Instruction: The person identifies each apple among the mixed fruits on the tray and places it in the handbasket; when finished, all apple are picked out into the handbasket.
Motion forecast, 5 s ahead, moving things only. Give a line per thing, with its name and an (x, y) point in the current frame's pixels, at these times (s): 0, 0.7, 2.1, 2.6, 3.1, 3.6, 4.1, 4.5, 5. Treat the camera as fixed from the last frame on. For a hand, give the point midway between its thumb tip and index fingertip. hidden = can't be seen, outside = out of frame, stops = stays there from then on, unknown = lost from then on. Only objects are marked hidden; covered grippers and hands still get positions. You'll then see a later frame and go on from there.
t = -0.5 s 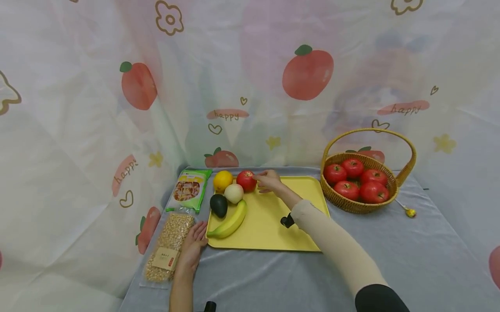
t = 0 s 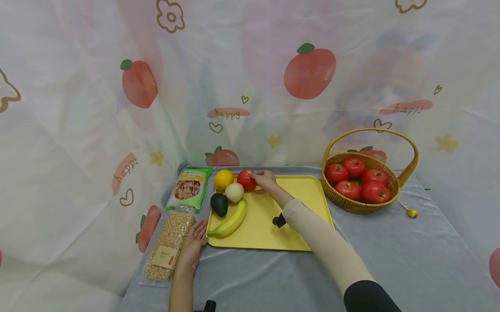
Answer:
red apple: (247, 180) (247, 182) (262, 198) (278, 207) (285, 206) (289, 206) (295, 194) (304, 187) (319, 177)
right hand: (262, 174) (260, 175) (275, 184) (276, 201) (287, 200) (293, 196) (303, 185) (313, 179) (330, 169)

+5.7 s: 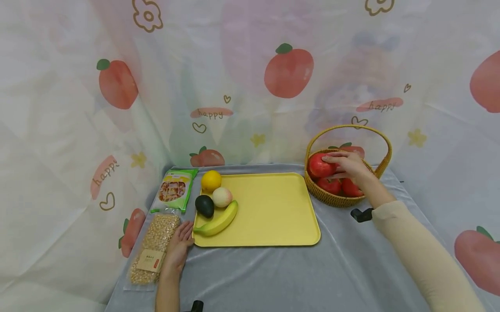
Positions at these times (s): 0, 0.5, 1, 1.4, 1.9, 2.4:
red apple: (320, 166) (334, 163) (338, 165) stops
right hand: (333, 156) (344, 153) (346, 156) (349, 159) (353, 155) (353, 152)

